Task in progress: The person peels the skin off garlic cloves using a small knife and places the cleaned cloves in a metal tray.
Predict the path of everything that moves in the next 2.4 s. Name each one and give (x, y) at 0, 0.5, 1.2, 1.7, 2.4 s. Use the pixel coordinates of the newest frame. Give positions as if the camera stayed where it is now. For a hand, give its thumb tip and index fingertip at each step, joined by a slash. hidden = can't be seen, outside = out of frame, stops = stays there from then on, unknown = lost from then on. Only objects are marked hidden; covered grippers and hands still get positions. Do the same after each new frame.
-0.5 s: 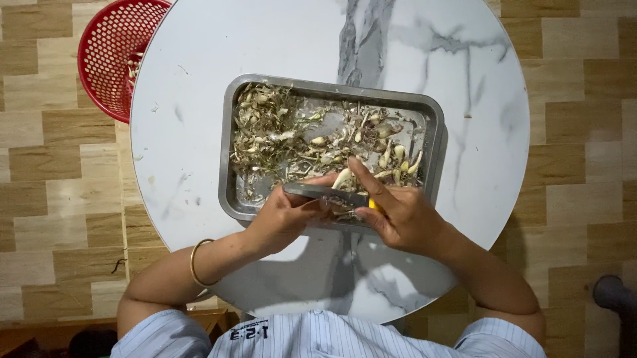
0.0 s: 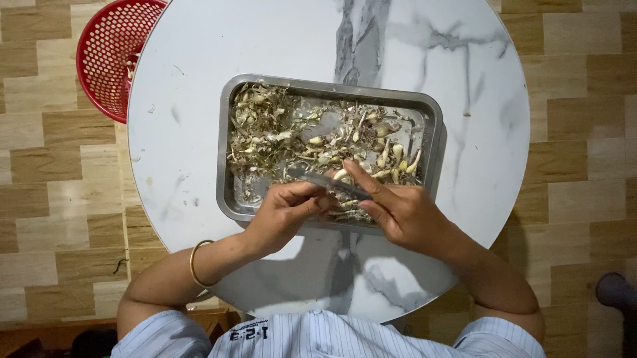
small knife with yellow handle: (336, 185) (341, 179) (335, 189) (337, 195) (365, 169)
left hand: (330, 200)/(339, 193) (329, 202)/(337, 180) (327, 205)/(337, 190) (333, 205)/(342, 183) (329, 199)/(343, 177)
right hand: (365, 205)/(351, 163) (361, 197)/(344, 157) (362, 207)/(349, 165) (362, 209)/(345, 174) (377, 190)/(367, 157)

